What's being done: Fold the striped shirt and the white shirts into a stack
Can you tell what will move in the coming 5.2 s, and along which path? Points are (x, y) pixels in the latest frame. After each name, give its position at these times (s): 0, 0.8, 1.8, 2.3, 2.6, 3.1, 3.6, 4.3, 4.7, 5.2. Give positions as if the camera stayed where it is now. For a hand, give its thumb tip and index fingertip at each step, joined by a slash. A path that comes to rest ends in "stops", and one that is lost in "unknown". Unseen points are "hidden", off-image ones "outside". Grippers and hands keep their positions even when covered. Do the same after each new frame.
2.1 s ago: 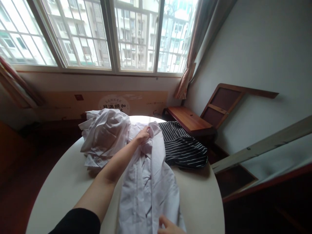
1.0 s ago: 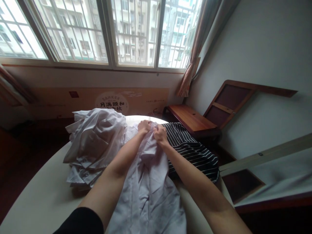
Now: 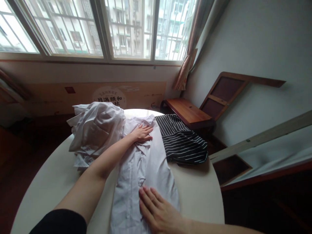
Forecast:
white shirt: (145, 172) (143, 175) (142, 184) (138, 220) (144, 167) (145, 160) (141, 156) (142, 162) (142, 163) (142, 159)
left hand: (152, 138)/(154, 130) (133, 144)/(136, 137) outside unknown
right hand: (143, 229)/(136, 202) (130, 225)/(115, 198) outside outside (162, 130)/(162, 132) (163, 128)/(163, 129) (159, 179)/(155, 168) (140, 154)/(140, 140) (138, 143)/(141, 131) (152, 146)/(158, 134)

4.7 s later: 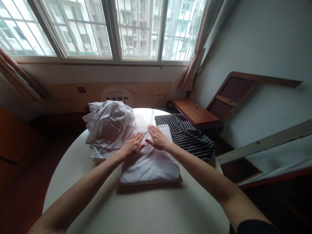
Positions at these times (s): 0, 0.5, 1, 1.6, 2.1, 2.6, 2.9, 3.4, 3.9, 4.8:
white shirt: (150, 157) (149, 155) (149, 159) (151, 164) (177, 132) (191, 131) (189, 132) (183, 132) stops
left hand: (144, 145)/(144, 136) (142, 157)/(142, 142) (132, 182)/(134, 163) (131, 153)/(130, 160) (157, 134)/(154, 124) (169, 128)/(165, 120) (183, 140)/(175, 128) (183, 142)/(172, 129) (181, 148)/(171, 133) (165, 145)/(163, 130)
right hand: (147, 138)/(149, 128) (159, 142)/(165, 131) (174, 173)/(171, 161) (165, 149)/(163, 151) (188, 125)/(182, 112) unknown

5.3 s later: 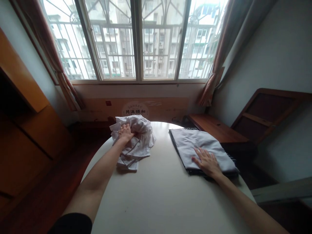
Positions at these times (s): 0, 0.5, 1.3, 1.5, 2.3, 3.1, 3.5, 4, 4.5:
white shirt: (134, 134) (139, 130) (162, 178) (162, 182) (174, 196) (167, 159) (167, 156) (166, 153) (172, 159)
left hand: (136, 133)/(128, 125) (147, 111)/(142, 117) (163, 151)/(153, 140) (152, 144)/(143, 134) (151, 160)/(145, 162) (139, 114)/(135, 112) (158, 165)/(160, 151) (145, 162)/(148, 163) (99, 140)/(99, 136)

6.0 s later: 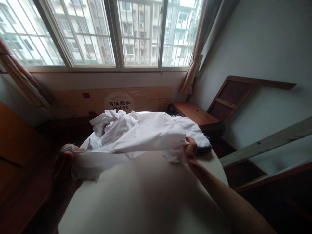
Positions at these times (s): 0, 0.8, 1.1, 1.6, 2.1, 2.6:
white shirt: (146, 138) (148, 159) (150, 159) (151, 155) (150, 156) (151, 162)
right hand: (183, 140)/(185, 135) (188, 200)/(188, 209) (186, 159)/(182, 152) (195, 138)/(195, 137) (172, 179)/(162, 166) (185, 160)/(185, 160)

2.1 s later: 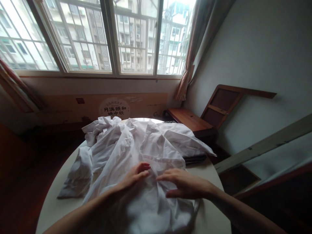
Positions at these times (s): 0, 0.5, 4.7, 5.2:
white shirt: (144, 166) (146, 172) (143, 170) (141, 173)
left hand: (150, 173)/(152, 166) (150, 152)/(146, 144) outside (126, 129)/(117, 123)
right hand: (167, 191)/(157, 177) (181, 170)/(180, 170) (183, 172)/(184, 166) (146, 125)/(152, 121)

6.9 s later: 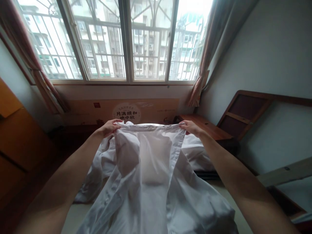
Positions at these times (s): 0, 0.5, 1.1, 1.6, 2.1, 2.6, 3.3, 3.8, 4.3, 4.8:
white shirt: (154, 182) (154, 184) (154, 184) (153, 184) (155, 182) (153, 179) (153, 190) (158, 185) (156, 181) (158, 179)
left hand: (124, 129)/(124, 123) (124, 131)/(125, 128) (145, 128)/(143, 123) (140, 132)/(143, 129) (143, 131)/(145, 129) (133, 133)/(130, 135) (127, 166)/(126, 167) (145, 155)/(144, 154) (155, 164)/(152, 158) (157, 140)/(157, 140)
right hand: (178, 127)/(178, 126) (180, 127)/(178, 124) (164, 129)/(165, 125) (167, 131)/(166, 129) (169, 134)/(163, 130) (127, 197)/(118, 187) (131, 198)/(130, 201) (168, 199)/(164, 198) (157, 151)/(157, 145) (163, 141)/(164, 139)

